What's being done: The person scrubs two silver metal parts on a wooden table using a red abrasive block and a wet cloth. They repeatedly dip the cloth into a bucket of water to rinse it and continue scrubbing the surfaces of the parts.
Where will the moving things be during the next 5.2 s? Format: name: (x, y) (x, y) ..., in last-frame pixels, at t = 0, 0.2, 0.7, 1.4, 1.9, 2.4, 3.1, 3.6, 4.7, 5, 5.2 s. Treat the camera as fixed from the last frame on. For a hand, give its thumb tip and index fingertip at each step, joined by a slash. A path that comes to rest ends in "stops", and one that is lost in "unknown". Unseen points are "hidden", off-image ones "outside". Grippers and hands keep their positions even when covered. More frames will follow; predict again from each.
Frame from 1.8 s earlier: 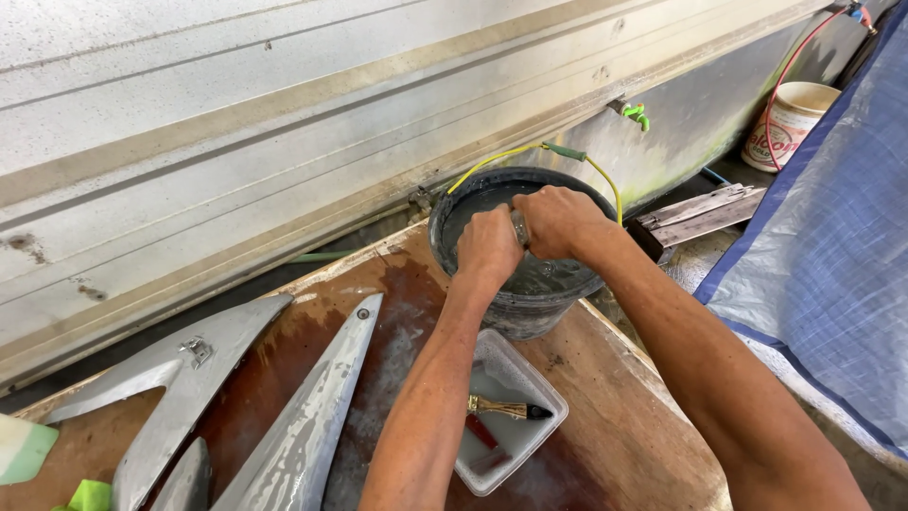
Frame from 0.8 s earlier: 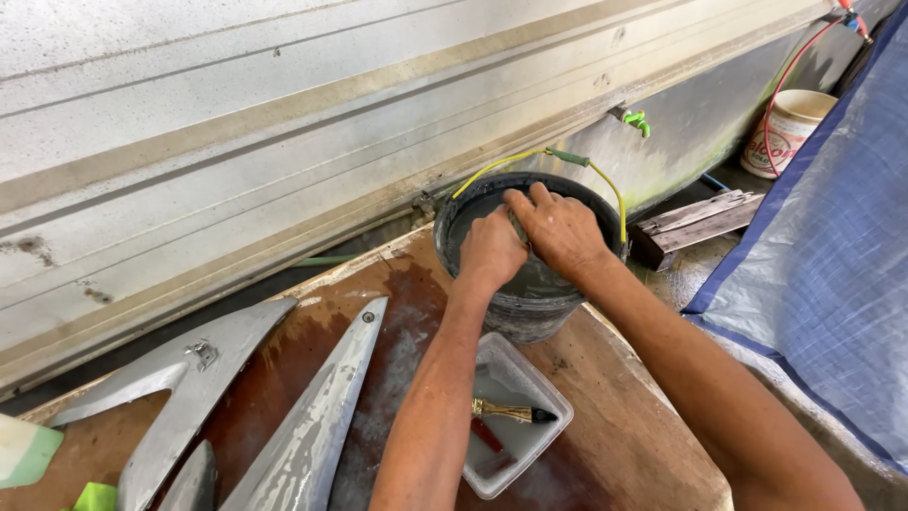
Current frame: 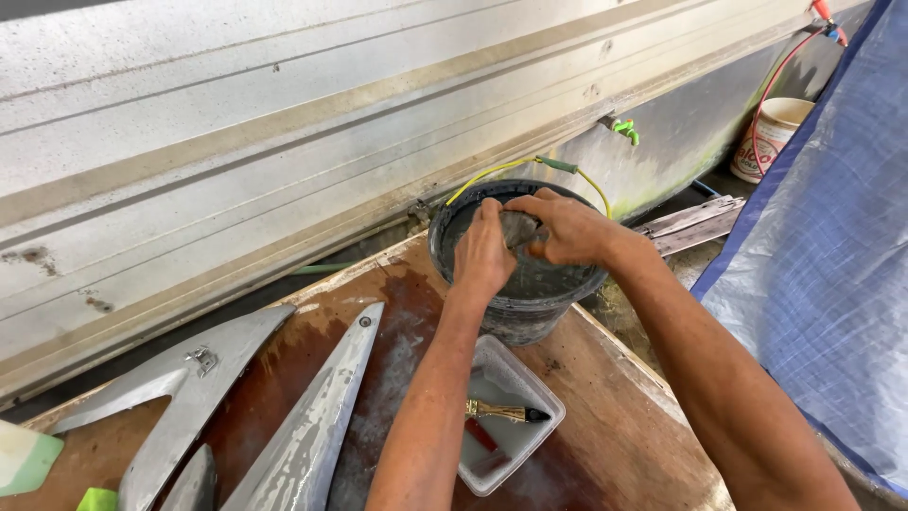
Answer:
gray wet cloth: (518, 229) (517, 222) (479, 222) (263, 449) outside outside (254, 438) outside outside (285, 424) (330, 350)
left hand: (501, 246)/(496, 209) (513, 235)/(494, 199) (477, 220)/(466, 202) (238, 396)/(249, 408) outside outside outside outside outside outside outside
right hand: (530, 243)/(508, 203) (542, 229)/(534, 197) (503, 235)/(488, 187) (253, 488)/(240, 396) outside outside (264, 444)/(246, 418) outside outside (266, 436)/(267, 405) (325, 352)/(328, 314)

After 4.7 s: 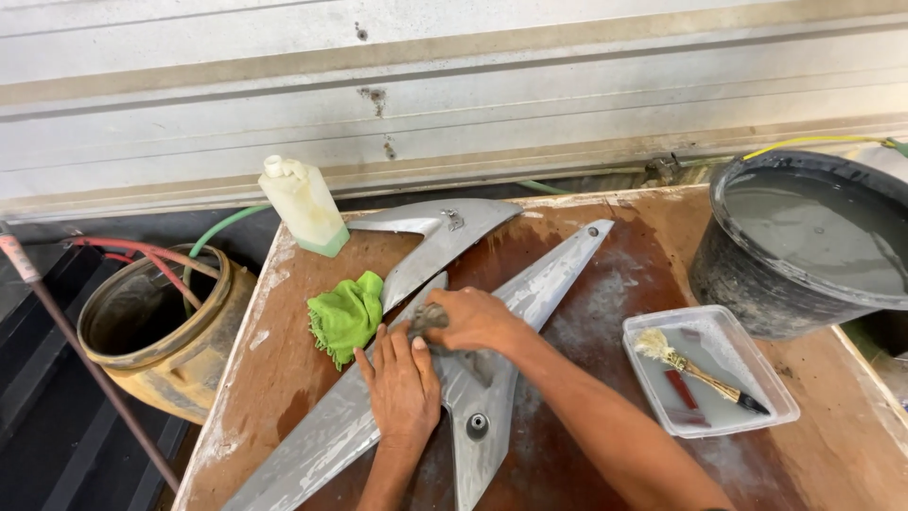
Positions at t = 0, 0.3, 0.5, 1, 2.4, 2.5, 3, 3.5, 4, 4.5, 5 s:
gray wet cloth: (437, 329) (525, 278) (569, 242) (463, 377) (433, 349) (432, 350) (353, 394) (171, 495) (359, 282) (391, 299) (422, 320)
long silver pronged panel: (440, 369) (440, 369) (440, 369) (440, 369) (440, 369) (440, 369) (406, 358) (408, 358) (420, 356) stops
left hand: (420, 345)/(408, 327) (429, 347)/(411, 332) (429, 347)/(413, 332) (414, 345)/(414, 330) (445, 349)/(427, 318) (451, 346)/(425, 321) (356, 386)/(324, 365) (191, 480)/(154, 483) (377, 278)/(355, 268) (465, 281)/(453, 254) (349, 343)/(341, 364)
right hand: (427, 333)/(433, 318) (511, 279)/(514, 259) (567, 241)/(580, 212) (467, 394)/(463, 365) (429, 321)/(441, 318) (431, 322)/(439, 316) (427, 315)/(440, 308) (433, 312)/(445, 303) (440, 315)/(457, 298) (446, 320)/(461, 308) (449, 310)/(441, 291)

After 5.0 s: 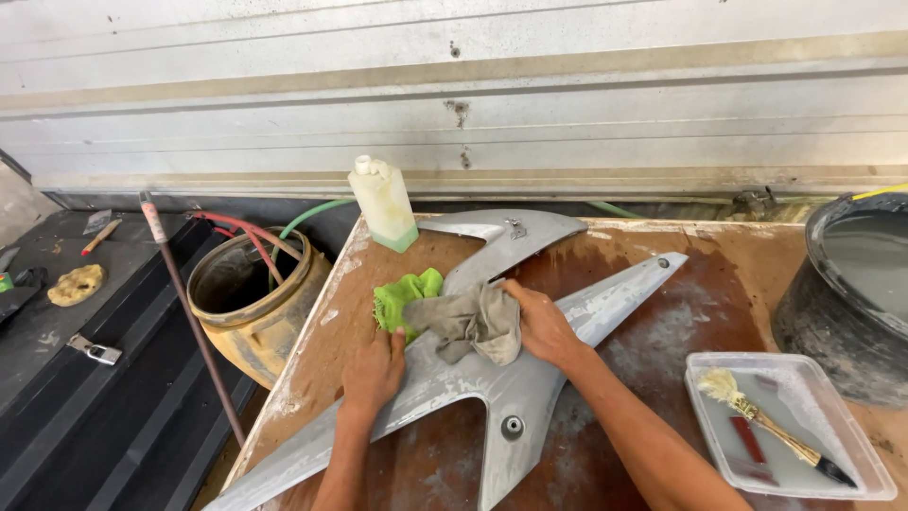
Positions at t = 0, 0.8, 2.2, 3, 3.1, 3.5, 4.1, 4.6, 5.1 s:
gray wet cloth: (471, 322) (486, 359) (494, 309) (470, 322) (500, 309) (463, 371) (570, 297) (521, 304) (500, 311)
long silver pronged panel: (468, 363) (463, 368) (492, 357) (490, 356) (483, 359) (459, 374) (460, 383) (472, 359) (464, 339)
left hand: (401, 333)/(391, 353) (413, 353)/(381, 357) (404, 334)/(368, 324) (395, 328)/(389, 330) (395, 328)/(387, 332) (381, 349)/(370, 362) (386, 360)/(375, 372) (399, 335)/(389, 344) (419, 330)/(418, 331)
right hand: (498, 317)/(493, 298) (508, 324)/(500, 315) (493, 322)/(493, 292) (481, 339)/(468, 308) (507, 330)/(504, 295) (477, 380)/(460, 371) (575, 306)/(585, 274) (530, 319)/(525, 279) (492, 323)/(490, 297)

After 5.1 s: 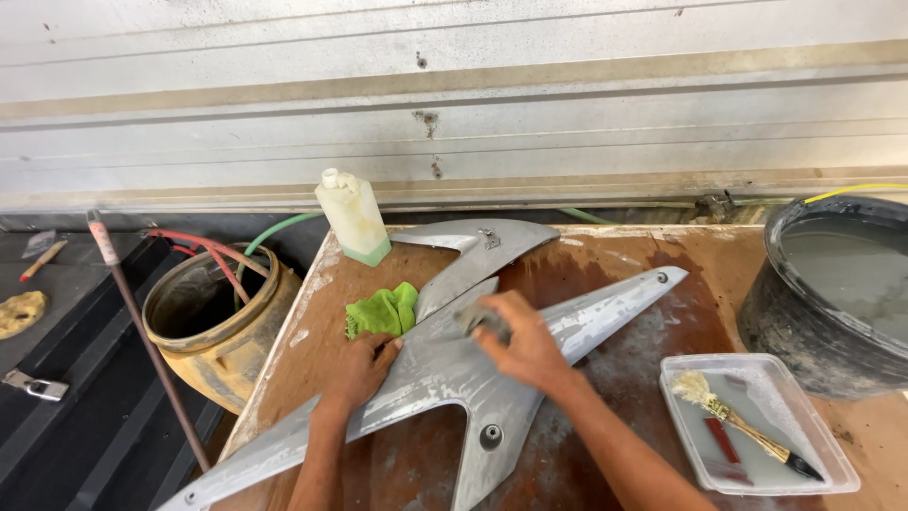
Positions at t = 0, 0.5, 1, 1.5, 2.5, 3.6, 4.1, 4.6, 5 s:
gray wet cloth: (484, 322) (483, 348) (455, 448) (486, 382) (530, 431) (550, 405) (584, 433) (490, 488) (498, 432)
left hand: (400, 344)/(399, 346) (398, 342)/(397, 341) (397, 345)/(395, 344) (390, 338)/(387, 338) (492, 441)/(457, 394) (466, 486)/(460, 434) (474, 442)/(463, 431) (511, 491)/(476, 429) (464, 470)/(462, 453)
right hand: (475, 335)/(472, 308) (485, 358)/(478, 329) (463, 460)/(444, 453) (491, 390)/(470, 381) (533, 447)/(525, 410) (558, 410)/(557, 389) (593, 438)/(596, 422) (501, 500)/(484, 461) (498, 433)/(494, 418)

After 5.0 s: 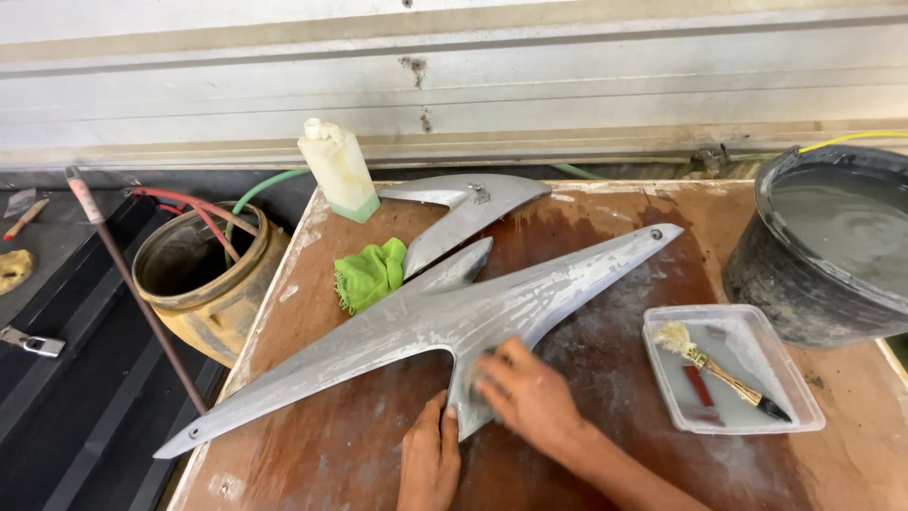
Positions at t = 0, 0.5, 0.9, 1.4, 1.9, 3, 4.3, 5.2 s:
gray wet cloth: (482, 378) (482, 382) (493, 370) (523, 448) (532, 432) (404, 353) (406, 302) (480, 286)
long silver pronged panel: (440, 318) (439, 319) (437, 315) (433, 317) (429, 317) (423, 307) (440, 303) (440, 299)
left hand: (449, 413)/(448, 399) (453, 416)/(454, 403) (454, 414)/(453, 405) (449, 413)/(456, 404) (447, 420)/(431, 388) (400, 352)/(379, 327) (442, 294)/(434, 280) (472, 307)/(437, 273)
right hand: (482, 378)/(479, 365) (486, 401)/(481, 383) (482, 379)/(480, 354) (529, 457)/(527, 447) (512, 420)/(504, 407) (461, 320)/(454, 292) (458, 321)/(452, 292) (502, 298)/(487, 272)

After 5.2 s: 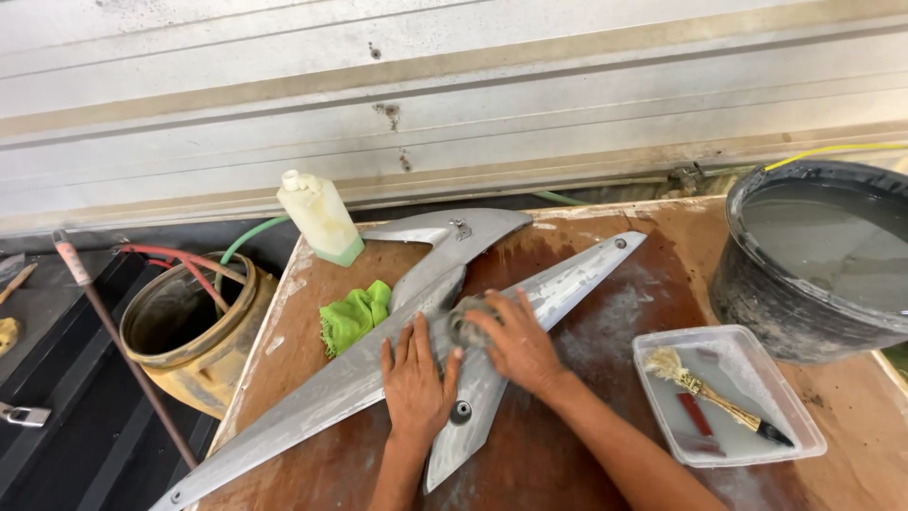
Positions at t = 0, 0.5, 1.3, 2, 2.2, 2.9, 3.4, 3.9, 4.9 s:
gray wet cloth: (471, 324) (490, 291) (519, 296) (518, 495) (533, 501) (552, 478) (552, 478) (552, 478) hidden
long silver pronged panel: (426, 345) (425, 350) (425, 354) (419, 367) (419, 359) (415, 361) (418, 331) (432, 277) (469, 238)
left hand: (458, 351)/(421, 318) (457, 353)/(435, 325) (454, 358)/(447, 343) (431, 412)/(428, 405) (440, 423)/(426, 423) (449, 436)/(433, 410) (442, 414)/(434, 388) (438, 360)/(431, 332) (441, 299)/(425, 263)
right hand: (489, 337)/(471, 313) (506, 302)/(488, 278) (525, 318)/(512, 291) outside/(508, 509) outside/(531, 505) (472, 330)/(473, 303) (479, 301)/(503, 304) (499, 253)/(521, 257) (532, 219)/(549, 231)

